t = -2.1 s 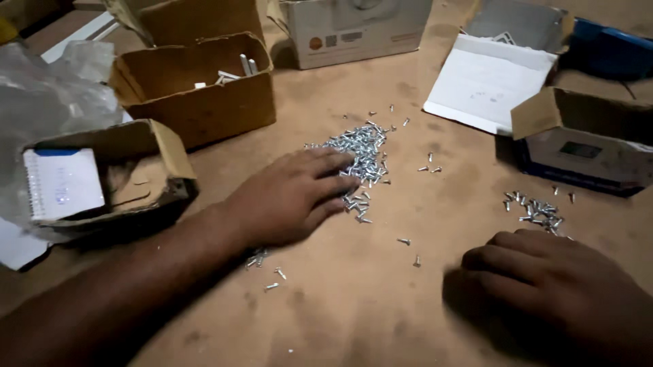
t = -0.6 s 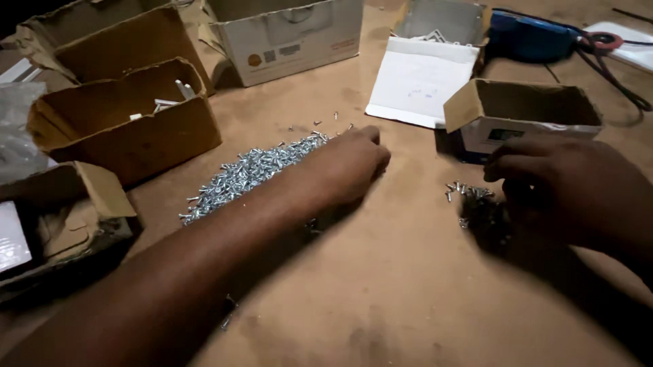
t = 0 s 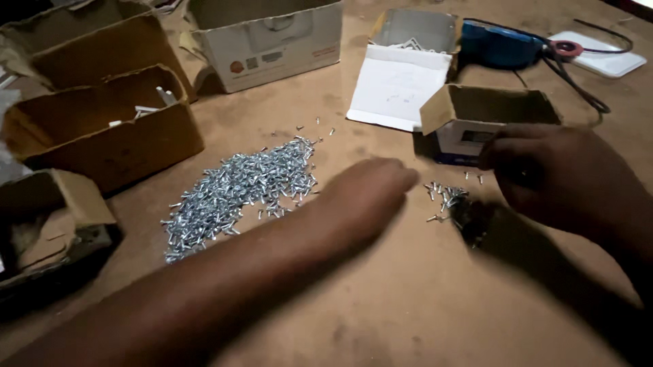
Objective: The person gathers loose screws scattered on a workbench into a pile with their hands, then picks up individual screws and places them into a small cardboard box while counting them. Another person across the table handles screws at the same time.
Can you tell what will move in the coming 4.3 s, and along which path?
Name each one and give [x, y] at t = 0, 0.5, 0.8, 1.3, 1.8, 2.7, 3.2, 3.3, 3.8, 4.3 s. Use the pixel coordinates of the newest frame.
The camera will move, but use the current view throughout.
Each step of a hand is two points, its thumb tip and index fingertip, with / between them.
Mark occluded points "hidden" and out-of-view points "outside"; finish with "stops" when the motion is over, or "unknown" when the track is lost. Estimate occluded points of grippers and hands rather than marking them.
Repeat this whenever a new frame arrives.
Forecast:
small bunch of silver screws: [455, 207] [455, 207] [455, 207] [455, 207] [455, 207] [455, 207] [438, 196] [415, 222] [390, 232] hidden
left hand: [395, 198]/[410, 186] [381, 165]/[382, 187] [265, 242]/[265, 240] [241, 214]/[253, 212] [274, 226]/[281, 219] [280, 237]/[277, 231] [284, 237]/[288, 225] [282, 236]/[287, 223] [276, 237]/[283, 228] [276, 231]/[289, 217]
right hand: [500, 178]/[492, 165] [541, 164]/[523, 150] [469, 231]/[440, 196] [329, 259]/[304, 238] [433, 223]/[415, 210] [525, 137]/[517, 102] [446, 210]/[449, 174] [428, 212]/[413, 181] [417, 247]/[389, 214] [353, 234]/[348, 218]

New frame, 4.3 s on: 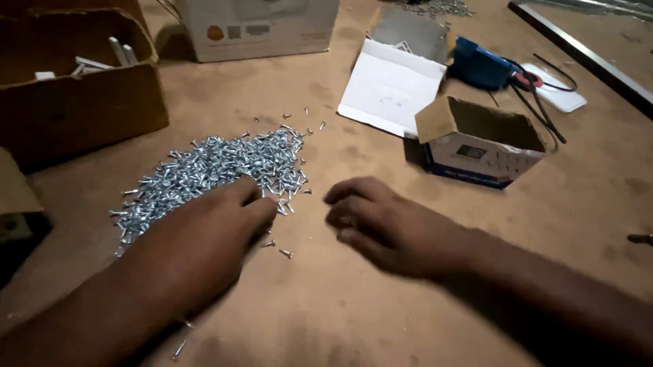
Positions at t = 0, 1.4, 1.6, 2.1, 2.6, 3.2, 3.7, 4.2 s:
small bunch of silver screws: hidden [388, 229] [392, 233] [404, 243] [404, 243] hidden hidden hidden
right hand: [344, 240]/[336, 221] [401, 195]/[419, 204] [335, 235]/[357, 231] [404, 182]/[427, 190] [480, 160]/[481, 152] [432, 322]/[402, 274] [434, 294]/[426, 278] [510, 126]/[499, 111]

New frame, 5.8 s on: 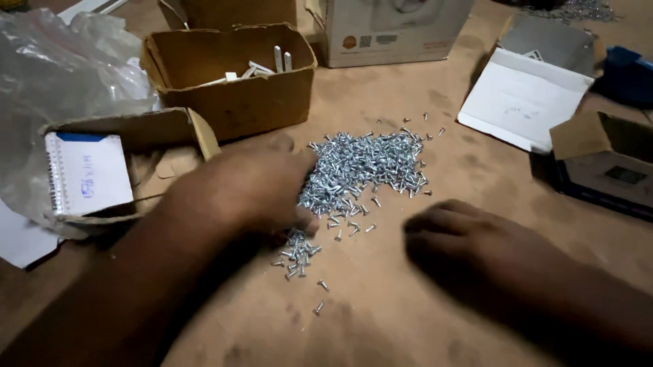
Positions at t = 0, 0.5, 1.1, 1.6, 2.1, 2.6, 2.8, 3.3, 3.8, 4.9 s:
large pile of silver screws: [352, 171] [355, 167] [372, 168] [361, 169] stops
small bunch of silver screws: hidden hidden hidden hidden [577, 272] [577, 272] [566, 270] [576, 248] [589, 222] [589, 222]
left hand: [310, 223]/[301, 172] [356, 224]/[361, 207] [435, 284]/[461, 241] [384, 253]/[391, 248] [439, 295]/[436, 286] [457, 230]/[466, 212] [454, 244]/[447, 237] [420, 233]/[421, 229] [481, 247]/[478, 240] [448, 249]/[455, 240]
right hand: [427, 266]/[411, 242] [540, 257]/[525, 237] [496, 289]/[484, 260] [544, 244]/[530, 227] [634, 229]/[613, 205] [615, 272]/[585, 253] [567, 297]/[535, 269] [527, 239]/[510, 225] [608, 207]/[593, 190] [609, 244]/[575, 204]

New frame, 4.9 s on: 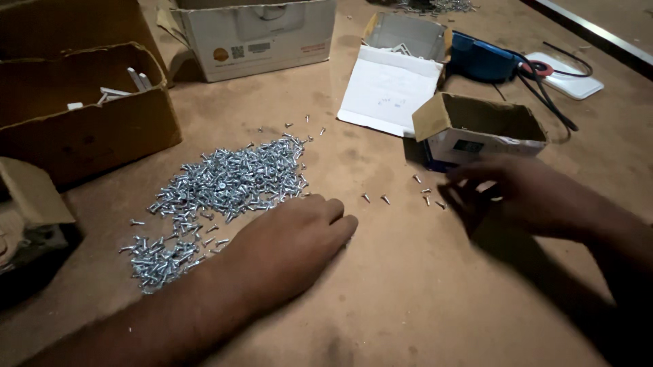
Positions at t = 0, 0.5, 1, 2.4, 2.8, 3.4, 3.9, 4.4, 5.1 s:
left hand: [329, 245]/[334, 235] [333, 249]/[331, 245] [335, 252]/[334, 245] [322, 240]/[324, 235] [340, 254]/[346, 248] [323, 252]/[327, 242] [315, 266]/[318, 265] [337, 261]/[335, 256] [264, 269]/[275, 258]
right hand: [474, 207]/[446, 177] [425, 184]/[414, 159] [377, 204]/[364, 182] [449, 243]/[424, 233] [482, 187]/[470, 170] [466, 238]/[433, 222] [408, 256]/[389, 238] [518, 144]/[514, 132] [435, 227]/[398, 202]

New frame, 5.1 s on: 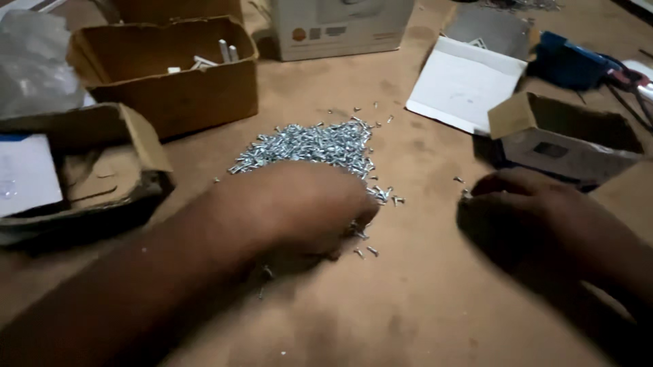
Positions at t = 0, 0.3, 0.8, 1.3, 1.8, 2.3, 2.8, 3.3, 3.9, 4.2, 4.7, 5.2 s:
left hand: [333, 241]/[342, 233] [336, 238]/[354, 228] [383, 234]/[383, 233] [380, 224]/[391, 219] [382, 252]/[392, 252] [361, 263]/[373, 260] [371, 264]/[367, 257] [370, 258]/[386, 252] [369, 252]/[381, 249] [365, 254]/[383, 249] [364, 250]/[378, 248] [412, 226]/[425, 209]
right hand: [499, 229]/[462, 198] [414, 304]/[381, 277] [526, 233]/[507, 223] [447, 263]/[421, 238] [572, 170]/[561, 153] [447, 299]/[419, 275] [507, 242]/[482, 225] [475, 290]/[446, 269] [532, 210]/[517, 182] [461, 280]/[432, 256] [507, 252]/[475, 238] [538, 202]/[525, 190]

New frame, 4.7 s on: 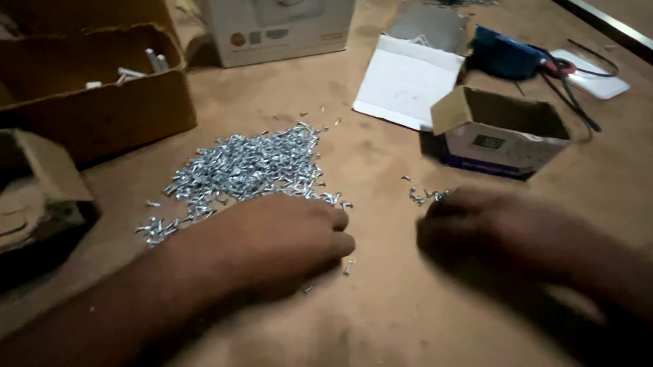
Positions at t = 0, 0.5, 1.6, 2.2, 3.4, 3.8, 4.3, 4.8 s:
left hand: [314, 261]/[329, 257] [359, 232]/[371, 213] [358, 234]/[359, 226] [333, 226]/[330, 202] [303, 224]/[318, 218] [304, 228]/[317, 220] [275, 196]/[286, 183] [347, 243]/[353, 241]
right hand: [458, 245]/[427, 234] [481, 194]/[469, 183] [464, 211]/[446, 183] [397, 257]/[368, 230] [418, 277]/[391, 263] [410, 304]/[388, 287] [457, 187]/[443, 163] [382, 184]/[380, 168]

